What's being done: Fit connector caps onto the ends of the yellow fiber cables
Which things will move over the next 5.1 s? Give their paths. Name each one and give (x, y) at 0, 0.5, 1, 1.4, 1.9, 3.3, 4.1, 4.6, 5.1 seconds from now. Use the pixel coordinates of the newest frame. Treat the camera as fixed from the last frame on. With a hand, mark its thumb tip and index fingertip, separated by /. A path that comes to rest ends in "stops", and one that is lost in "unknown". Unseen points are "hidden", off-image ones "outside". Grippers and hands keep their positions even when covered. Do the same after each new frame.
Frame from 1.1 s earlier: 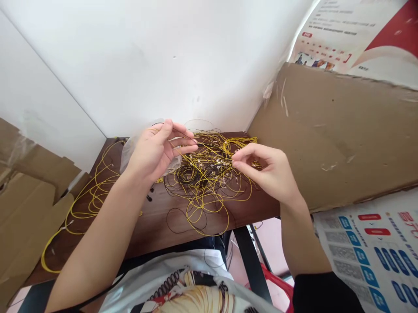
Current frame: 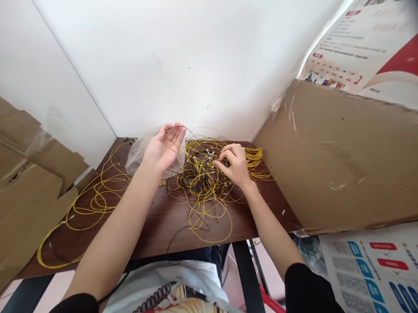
tangled bundle of yellow and black cables: (209, 170) (215, 169) (216, 172) (217, 173) (217, 174) (224, 171) stops
yellow and black fiber cable pair: (181, 127) (176, 133) (175, 133) (174, 140) (172, 144) (192, 155) (195, 156) (200, 152) (196, 147)
left hand: (163, 126)/(170, 126) (160, 133)/(166, 133) (159, 134)/(164, 132) (160, 135)/(164, 132) (167, 121)/(174, 132) (211, 159)/(206, 160) (216, 159)/(211, 161) (224, 155)/(218, 158) (217, 149)/(213, 151)
right hand: (216, 159)/(221, 161) (231, 159)/(229, 161) (227, 166)/(227, 170) (227, 164)/(227, 168) (227, 164)/(228, 167) (219, 162)/(219, 161) (221, 158)/(219, 158) stops

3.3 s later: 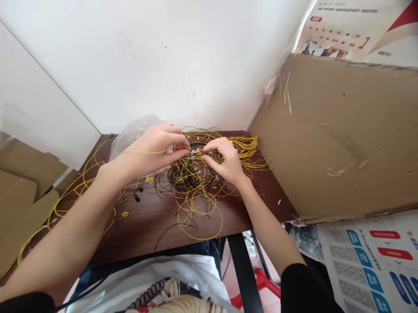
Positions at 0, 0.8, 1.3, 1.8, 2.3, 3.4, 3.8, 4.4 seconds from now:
yellow and black fiber cable pair: (171, 150) (174, 150) (179, 145) (174, 139) (175, 144) (176, 147) (176, 150) (182, 143)
left hand: (192, 152)/(189, 154) (197, 152)/(193, 155) (205, 147)/(201, 150) (197, 141)/(195, 143) (200, 146)/(197, 149) (200, 150)/(199, 153) (201, 152)/(200, 156) (207, 146)/(206, 148)

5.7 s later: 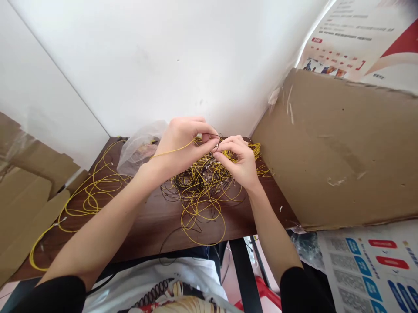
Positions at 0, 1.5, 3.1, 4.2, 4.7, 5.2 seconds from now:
tangled bundle of yellow and black cables: (208, 174) (202, 169) (196, 179) stops
yellow and black fiber cable pair: (195, 140) (196, 96) (101, 82) (199, 108) (158, 91) (132, 120)
left hand: (219, 140)/(219, 145) (225, 99)/(220, 103) outside/(124, 64) (34, 56)/(75, 53) (122, 89)/(160, 106) (121, 90)/(140, 117)
right hand: (215, 154)/(214, 156) (217, 148)/(217, 145) (175, 177)/(178, 173) (208, 112)/(205, 108) (188, 89)/(185, 90) (154, 137)/(142, 131)

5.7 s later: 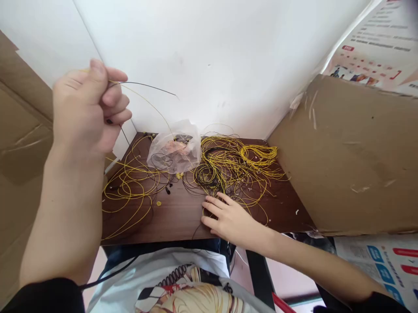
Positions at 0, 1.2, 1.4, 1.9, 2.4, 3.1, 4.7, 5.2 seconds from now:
tangled bundle of yellow and black cables: (232, 167) (243, 154) (239, 157) stops
yellow and black fiber cable pair: (121, 84) (137, 90) (140, 94) (138, 94) (135, 96) (189, 118) hidden (235, 186)
loosely looped yellow and black cables: (129, 191) (129, 191) (129, 191) (129, 191) (129, 191) (129, 191) (117, 180) (124, 191)
left hand: (97, 58)/(122, 81) (122, 69)/(139, 89) (127, 75)/(141, 93) (128, 79)/(139, 94) (130, 83)/(139, 94) (214, 120)/(223, 132) (143, 193)/(147, 181) (137, 192)/(142, 190)
right hand: (210, 227)/(206, 219) (260, 171)/(258, 172) (269, 209)/(276, 217) (257, 206)/(267, 220) (285, 132)/(273, 138) (262, 141)/(254, 127) unknown

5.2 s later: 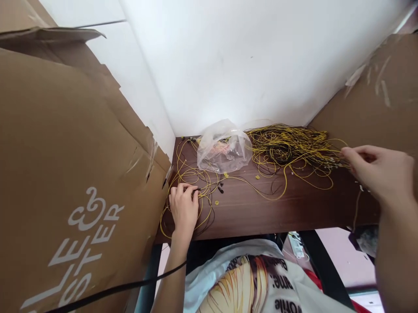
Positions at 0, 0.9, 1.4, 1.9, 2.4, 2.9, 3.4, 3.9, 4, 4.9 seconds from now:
yellow and black fiber cable pair: (285, 178) (275, 200) (282, 205) (280, 207) stops
left hand: (196, 192)/(198, 190) (225, 189)/(222, 188) (235, 188)/(237, 182) (230, 189)/(226, 183) (230, 189)/(226, 183) (233, 191)/(232, 186) (234, 190)/(231, 186) (234, 192)/(233, 191) (234, 192)/(233, 191) (232, 190)/(227, 182)
right hand: (335, 158)/(342, 159) (228, 178)/(226, 179) (233, 176)/(232, 177) (237, 189)/(235, 186) (237, 190)/(235, 186) (237, 190)/(235, 186) (238, 190)/(235, 185) (236, 192)/(239, 192) (236, 193)/(238, 193) (237, 183)/(231, 182)

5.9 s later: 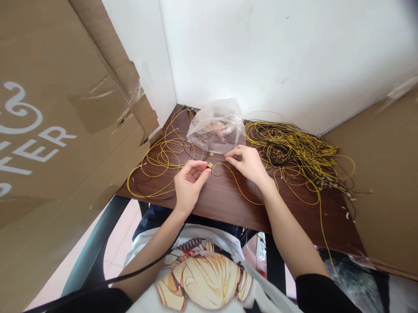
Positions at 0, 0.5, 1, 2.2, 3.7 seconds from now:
yellow and black fiber cable pair: (248, 199) (247, 198) (246, 197) (237, 192) (222, 178)
small yellow connector cap: (210, 165) (218, 178) (222, 180) (233, 193) hidden
left hand: (211, 171)/(207, 166) (215, 180)/(221, 177) (220, 183)/(227, 178) (229, 195)/(236, 194) (209, 171)/(206, 167)
right hand: (227, 159)/(224, 158) (233, 151)/(225, 152) (251, 153)/(244, 152) (214, 163)/(208, 162) (211, 166)/(211, 165)

